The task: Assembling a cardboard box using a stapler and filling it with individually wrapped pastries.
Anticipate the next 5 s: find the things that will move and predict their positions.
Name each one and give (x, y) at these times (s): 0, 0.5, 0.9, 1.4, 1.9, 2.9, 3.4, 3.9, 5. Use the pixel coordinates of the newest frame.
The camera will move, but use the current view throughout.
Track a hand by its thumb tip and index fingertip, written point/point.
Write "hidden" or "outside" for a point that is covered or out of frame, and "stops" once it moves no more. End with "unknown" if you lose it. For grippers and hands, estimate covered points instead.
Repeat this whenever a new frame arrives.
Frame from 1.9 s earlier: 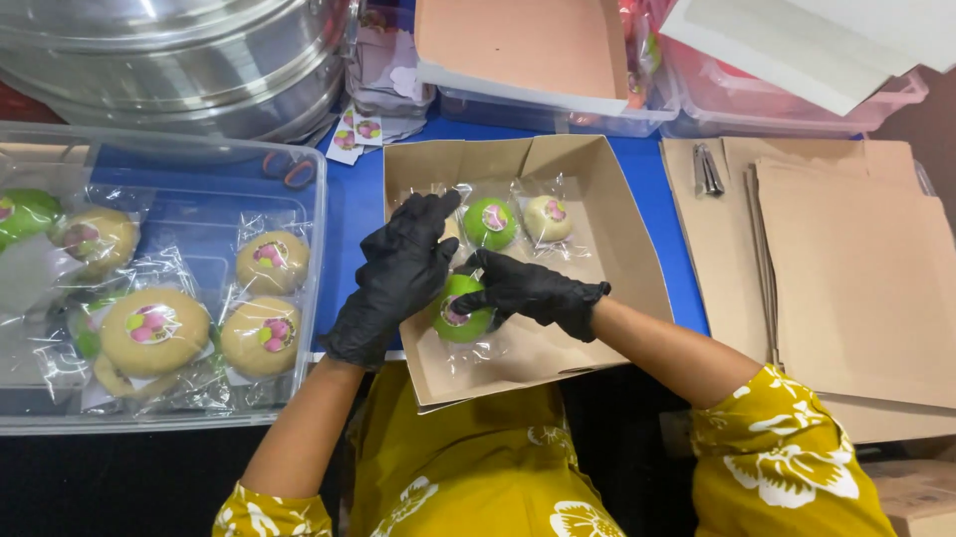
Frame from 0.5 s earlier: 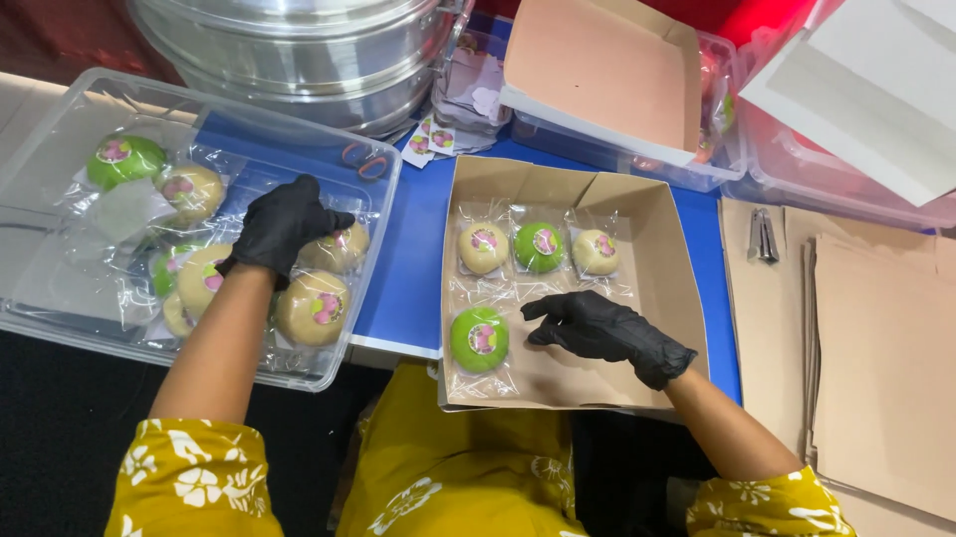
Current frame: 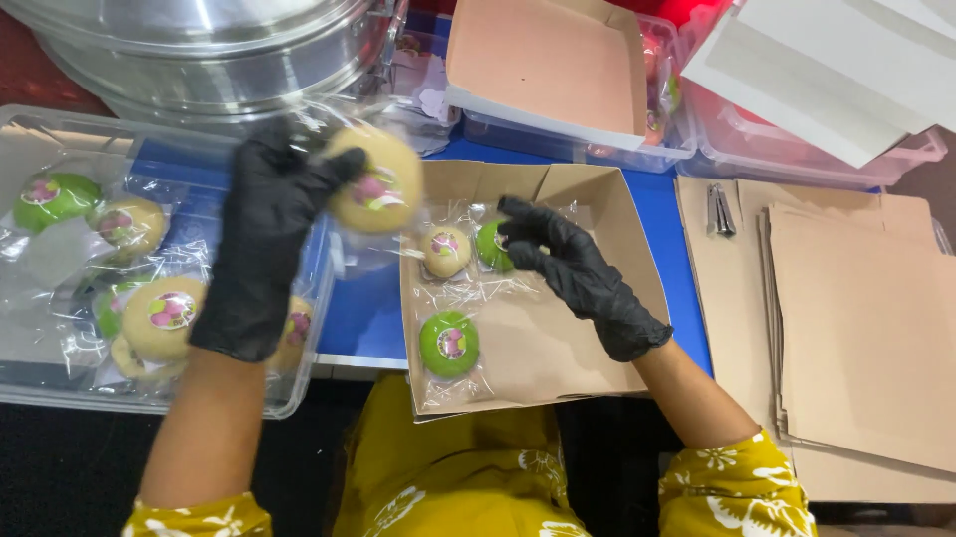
beige wrapped bun: (370, 179) (555, 259) (556, 236) (537, 244) (517, 330) stops
beige wrapped bun: (291, 331) (291, 331) (291, 331) (291, 331) (291, 331) (291, 331) (283, 331) (502, 274) (537, 218)
left hand: (361, 154)/(324, 153) (548, 216)/(555, 220) (564, 281)/(549, 234) (541, 300)/(502, 282) (473, 364)/(482, 317) (508, 356)/(512, 328) (301, 280)/(286, 263) (501, 211)/(502, 213) (551, 230)/(514, 204)
right hand: (517, 251)/(507, 203) (573, 200)/(567, 210) (597, 174)/(602, 181) (539, 254)/(563, 239) (520, 332)/(525, 302) (515, 359)/(501, 305) (511, 333)/(500, 283) (510, 205)/(521, 192) (596, 218)/(620, 171)

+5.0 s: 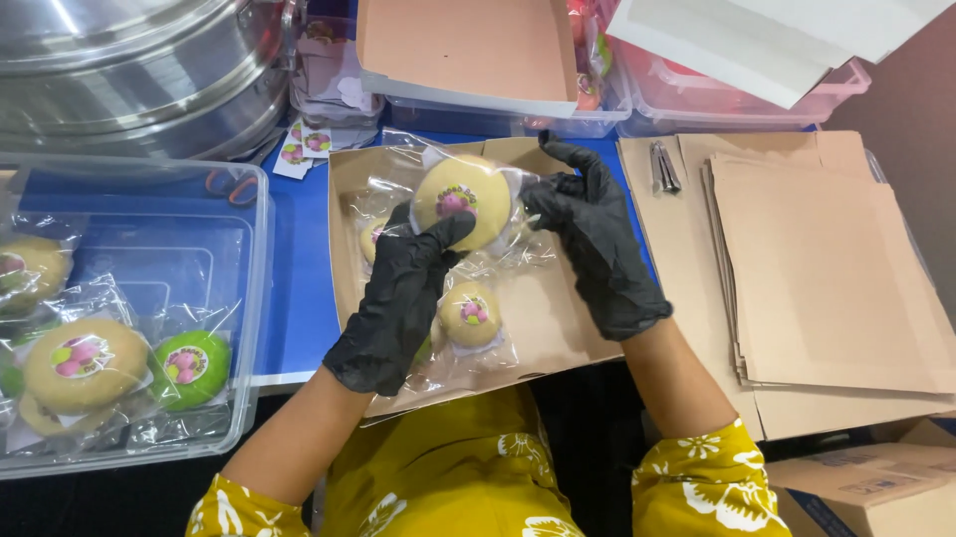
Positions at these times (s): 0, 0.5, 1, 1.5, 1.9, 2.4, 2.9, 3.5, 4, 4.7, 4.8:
beige wrapped bun: (462, 203) (500, 199) (517, 217) (523, 262) (546, 271) (532, 296) (522, 311) stops
beige wrapped bun: (85, 364) (85, 364) (85, 364) (85, 364) (85, 364) (85, 364) (85, 364) (85, 364) (85, 364) (105, 375) (103, 373)
left hand: (482, 213)/(443, 190) (454, 218)/(460, 193) (480, 202)/(471, 200) (544, 278)/(526, 244) (535, 321)/(488, 248) (501, 361)/(488, 270) (501, 367)/(489, 264) (454, 349)/(446, 265) (429, 350)/(445, 305) (127, 331)/(90, 269) (122, 327)/(89, 322)
right hand: (528, 194)/(547, 142) (552, 162)/(546, 171) (577, 152)/(561, 176) (556, 178)/(546, 174) (539, 291)/(537, 190) (524, 312)/(540, 243) (502, 351)/(494, 272) (503, 381)/(445, 307) (486, 365)/(432, 303) (492, 367)/(438, 295) (494, 366)/(437, 295)

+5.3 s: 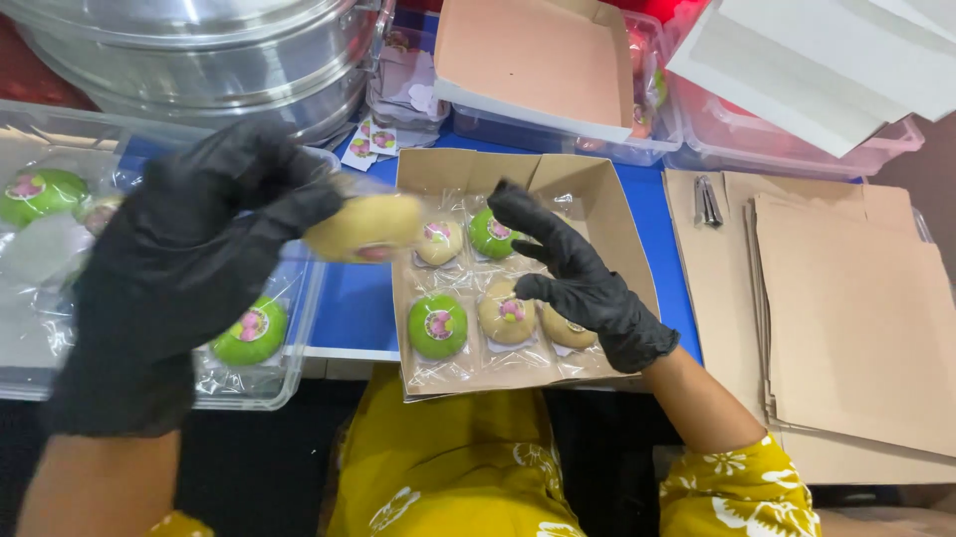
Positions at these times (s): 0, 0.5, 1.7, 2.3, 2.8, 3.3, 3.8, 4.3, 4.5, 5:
beige wrapped bun: (363, 227) (533, 230) (478, 265) (468, 276) stops
green wrapped bun: (52, 251) (52, 251) (52, 251) (52, 251) (67, 242) (276, 241) (547, 240) (555, 230) (558, 221) (563, 226)
left hand: (327, 190)/(325, 201) (492, 205)/(482, 217) (477, 296)/(494, 261) (417, 234)/(417, 201) (163, 231)/(95, 201) unknown
right hand: (516, 286)/(500, 205) (558, 241)/(583, 204) (497, 257)/(491, 241) (502, 230)/(498, 210) (508, 262)/(494, 250) (505, 252)/(494, 235) (588, 200)/(569, 199) (610, 204)/(590, 223) (619, 196)/(602, 203) (612, 182)/(603, 203)

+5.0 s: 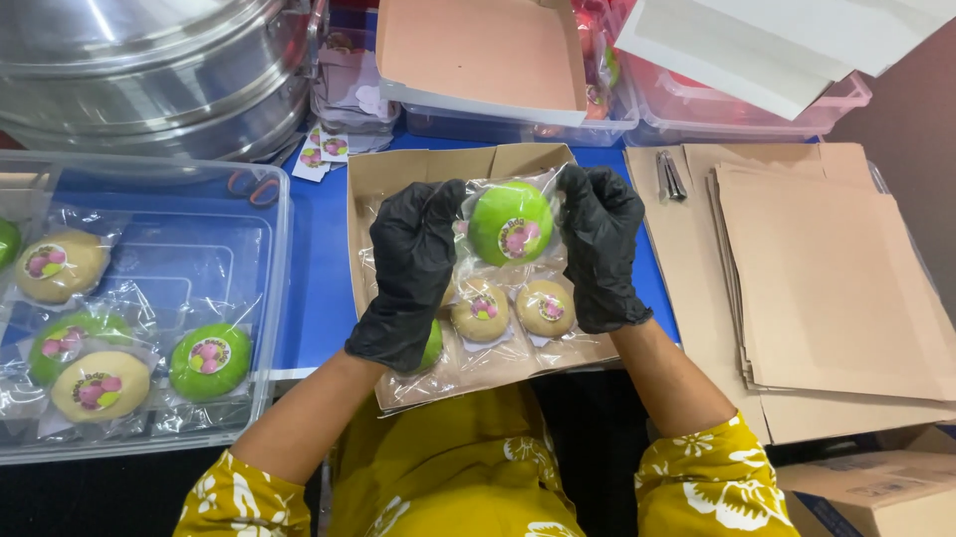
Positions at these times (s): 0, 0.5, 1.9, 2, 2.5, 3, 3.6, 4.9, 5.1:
green wrapped bun: (511, 222) (516, 253) (503, 260) stops
beige wrapped bun: (60, 265) (60, 265) (60, 265) (60, 265) (81, 249) (89, 210) (480, 270) (499, 239) (494, 245)
left hand: (453, 182)/(457, 206) (476, 228)/(477, 216) (379, 233)/(377, 183) (198, 230)/(170, 186) (135, 263)/(52, 251) (176, 217)/(123, 191) (455, 219)/(493, 226) (472, 206)/(483, 202) (456, 211)/(467, 207)
right hand: (562, 169)/(556, 191) (557, 218)/(550, 227) (524, 260)/(515, 245) (520, 265)/(509, 254) (527, 271)/(516, 259) (547, 244)/(541, 229) (511, 264)/(526, 218) (576, 184)/(551, 215) (569, 189)/(549, 218)

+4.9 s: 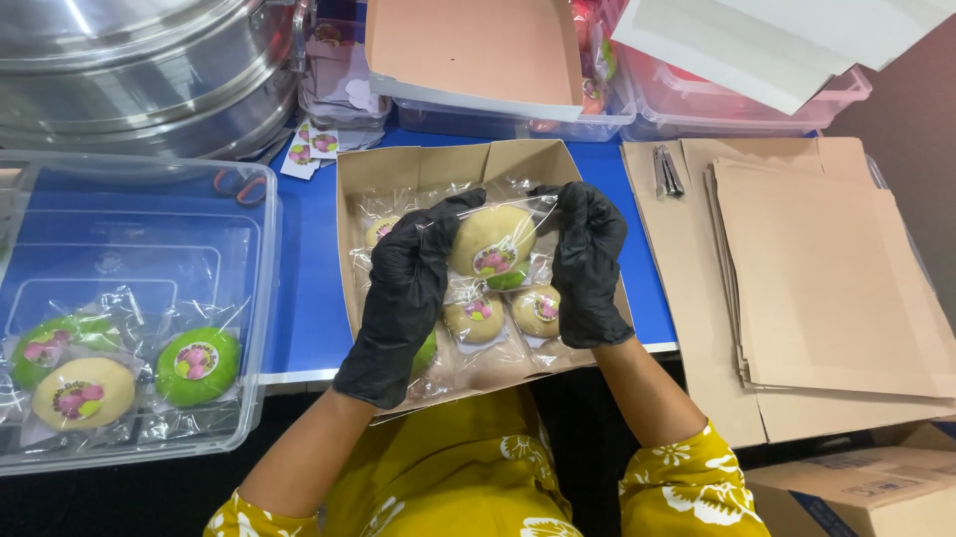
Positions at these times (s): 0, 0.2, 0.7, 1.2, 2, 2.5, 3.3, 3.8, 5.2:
beige wrapped bun: (491, 242) (486, 248) (454, 296) (446, 338) (456, 348) (456, 338) (456, 338) (456, 338) hidden
white cardboard lid with brown inside: (474, 46) (474, 46) (474, 46) (474, 46) (474, 46) (474, 46) (474, 46) (481, 19) (478, 244)
left hand: (464, 207)/(475, 203) (448, 213)/(459, 208) (421, 248)/(416, 259) (421, 322)/(424, 299) (435, 341)/(429, 306) (392, 266)/(377, 232) (384, 218)/(388, 175) (342, 184)/(342, 149) (399, 182)/(373, 167)
right hand: (571, 184)/(546, 215) (563, 189)/(543, 219) (498, 241)/(503, 262) (504, 304)/(498, 319) (500, 315)/(505, 327) (544, 251)/(544, 248) (583, 171)/(587, 151) (527, 126)/(513, 110) (598, 212)/(613, 197)

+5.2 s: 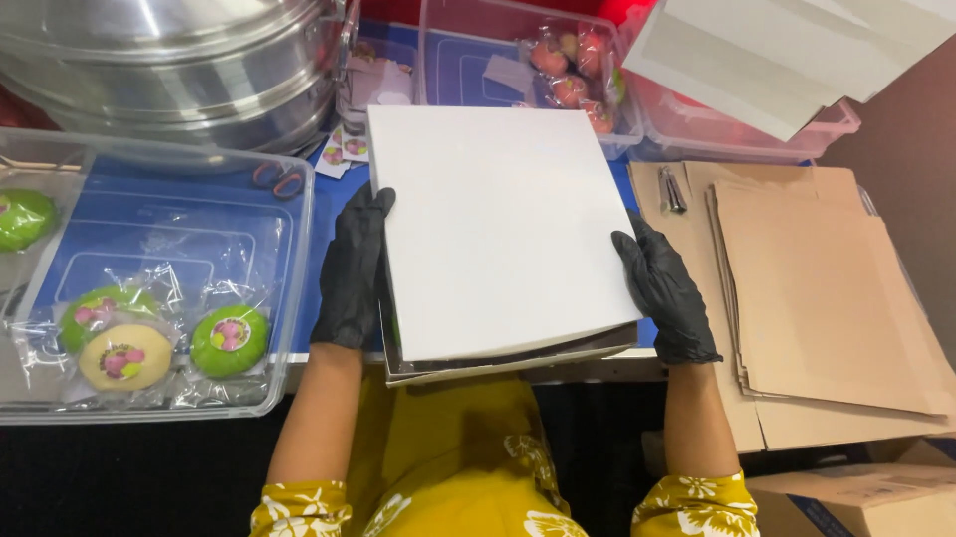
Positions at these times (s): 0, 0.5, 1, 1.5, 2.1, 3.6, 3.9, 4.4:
brown cardboard box: (508, 283) (508, 283) (508, 283) (498, 268) (509, 256) (510, 268) (499, 260) (498, 262)
white cardboard lid with brown inside: (500, 231) (480, 258) (473, 254) (455, 253) (461, 234) (560, 216) (538, 219) (529, 221)
left hand: (427, 182)/(401, 171) (391, 201)/(384, 201) (370, 286)/(380, 243) (404, 363)/(400, 318) (417, 324)/(391, 275) (626, 324)/(636, 292) (672, 329)/(663, 302) (667, 330)/(678, 294)
right hand: (603, 219)/(616, 209) (614, 271)/(633, 246) (450, 380)/(420, 351) (440, 384)/(418, 345) (437, 347)/(414, 317) (621, 339)/(651, 307) (623, 327)/(640, 318) (620, 333)/(632, 337)

